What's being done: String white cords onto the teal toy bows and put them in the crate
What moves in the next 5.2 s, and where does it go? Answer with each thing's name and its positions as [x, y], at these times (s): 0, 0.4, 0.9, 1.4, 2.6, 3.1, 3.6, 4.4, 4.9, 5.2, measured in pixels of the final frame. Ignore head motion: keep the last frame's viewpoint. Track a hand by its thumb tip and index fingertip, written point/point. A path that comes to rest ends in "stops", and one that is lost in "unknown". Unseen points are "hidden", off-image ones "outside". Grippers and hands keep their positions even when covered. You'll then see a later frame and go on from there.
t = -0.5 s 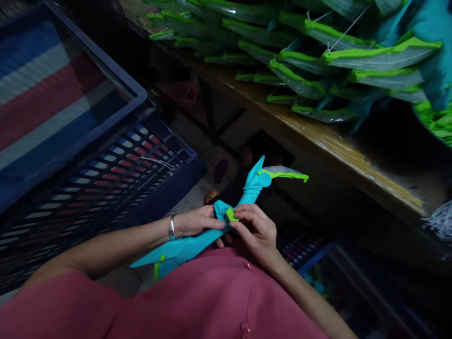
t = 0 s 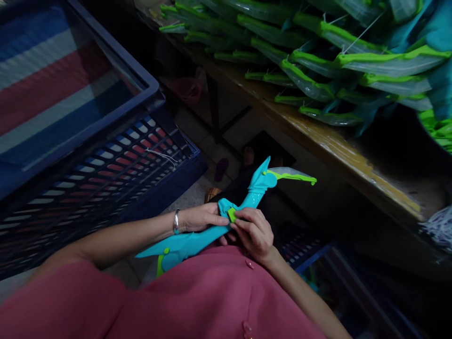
teal toy bow with green tips: [226, 218] [226, 219] [225, 214] [224, 212] [222, 205] [225, 206] [225, 206] [229, 207] [226, 208] [228, 213]
small green plastic cap: [232, 215] [230, 214] [229, 216] [226, 215] [224, 209] [225, 212] [226, 209] hidden hidden [227, 219]
left hand: [232, 223]/[239, 225] [234, 220]/[237, 228] [232, 221]/[228, 223] [231, 221]/[228, 223] [225, 224]/[223, 209] [225, 212]/[218, 213] [222, 215]/[220, 212] [229, 216]/[222, 210] [227, 214]/[220, 209] [217, 218]/[227, 206]
right hand: [235, 225]/[234, 223] [234, 226]/[230, 223] [229, 218]/[231, 200] [225, 223]/[230, 209] [224, 214]/[225, 199] [222, 215]/[230, 205] [226, 215]/[225, 202] [228, 208]/[225, 199] [224, 207]/[223, 194] [278, 226]/[269, 218]

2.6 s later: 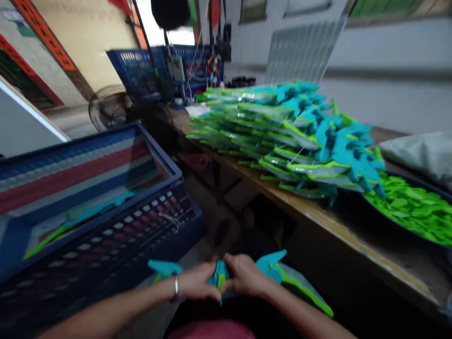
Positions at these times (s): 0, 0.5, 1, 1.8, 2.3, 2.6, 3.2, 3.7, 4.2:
teal toy bow with green tips: [220, 275] [223, 276] [223, 276] [227, 278] [225, 279] [225, 283] [214, 294] [225, 287] [231, 282]
small green plastic cap: [222, 281] [223, 284] [224, 280] hidden hidden [224, 292] [214, 301] [224, 294] [228, 288]
left hand: [223, 300]/[221, 280] [223, 284]/[216, 286] [219, 288]/[218, 284] [227, 291]/[221, 282] [225, 288]/[218, 281] [214, 292]/[226, 277] [211, 305]/[207, 299] [224, 307]/[219, 301] [230, 301]/[225, 294]
right hand: [222, 287]/[224, 268] [220, 289]/[229, 276] [224, 288]/[223, 270] [227, 278]/[224, 267] [222, 277]/[221, 261] [272, 298]/[262, 288] outside outside unknown

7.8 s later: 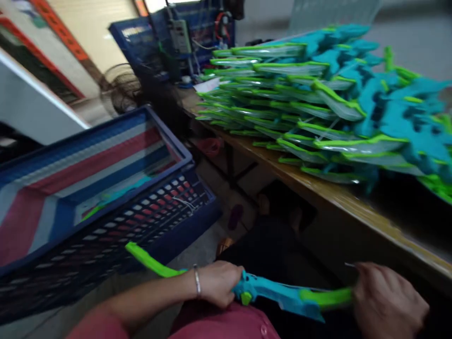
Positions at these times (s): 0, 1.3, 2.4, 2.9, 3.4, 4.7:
teal toy bow with green tips: [247, 286] [242, 300] [188, 249] [188, 248] [189, 239] [241, 288]
white cord: [350, 266] [221, 243] [187, 247] [188, 247] [184, 244] [208, 228]
left hand: [231, 298]/[239, 287] [199, 254]/[198, 246] [200, 249]/[195, 252] [202, 253]/[197, 252] [202, 243]/[202, 241] [203, 222]/[207, 222]
right hand: [360, 269]/[353, 267] [223, 241]/[221, 245] [196, 243]/[188, 247] [197, 244]/[190, 250] [193, 249]/[182, 243] [229, 209]/[226, 211]

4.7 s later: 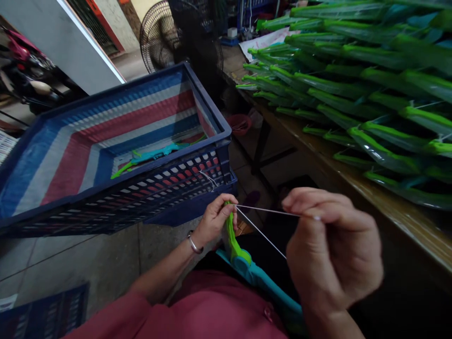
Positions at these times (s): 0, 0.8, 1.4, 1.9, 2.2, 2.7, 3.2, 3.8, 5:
teal toy bow with green tips: [272, 290] [268, 296] [265, 297] [248, 277] [242, 267] [228, 219] [233, 245] [241, 281] [256, 295]
white cord: [260, 226] [323, 301] [331, 315] [320, 309] [248, 218] [244, 223] [240, 228] [328, 323] [335, 333]
left hand: [236, 208]/[238, 208] [244, 215]/[246, 219] [244, 216]/[248, 218] [242, 212]/[241, 219] [246, 210]/[244, 221] [246, 216]/[239, 227] unknown
right hand: [291, 210]/[295, 215] [252, 219]/[247, 219] [250, 215]/[253, 222] [246, 223]/[245, 227] [249, 222]/[246, 225] [251, 229]/[245, 232] [250, 220]/[248, 223] [248, 227]/[239, 223] [243, 226]/[239, 224]

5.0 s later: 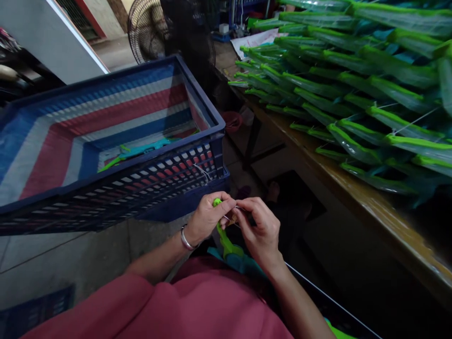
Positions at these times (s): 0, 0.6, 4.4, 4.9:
teal toy bow with green tips: [249, 266] [262, 274] [138, 155] [138, 155]
blue crate with striped lining: [117, 151] [117, 151] [50, 96] [54, 114]
left hand: [236, 200]/[232, 210] [235, 199]/[231, 209] [177, 143]/[175, 147] [139, 176]/[131, 176]
right hand: [236, 209]/[233, 207] [246, 213]/[244, 216] [184, 160]/[187, 151] [207, 139]/[204, 139]

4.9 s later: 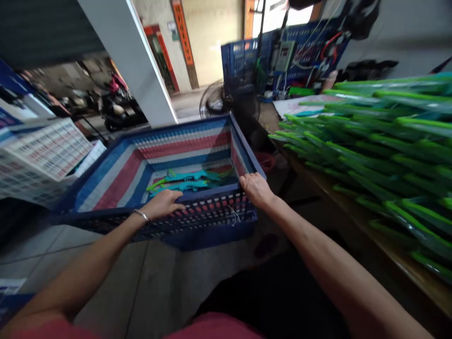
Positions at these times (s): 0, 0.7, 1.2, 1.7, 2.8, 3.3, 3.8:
teal toy bow with green tips: [185, 186] [185, 186] [196, 199] [212, 214] stops
blue crate with striped lining: [173, 179] [177, 199] [201, 190] [208, 189] [213, 184] [220, 185] [217, 188]
teal toy bow with green tips: [189, 176] [189, 176] [189, 176] [203, 188] [199, 190] [206, 197] [216, 203]
left hand: [185, 208]/[179, 207] [216, 216]/[214, 215] [216, 207]/[216, 202] [227, 212]/[226, 208] [233, 197]/[233, 193] [236, 226]/[238, 220] [250, 235]/[259, 227]
right hand: [247, 188]/[244, 187] [278, 234]/[272, 240] [276, 233]/[268, 235] [278, 232]/[267, 230] [275, 238]/[267, 234] stops

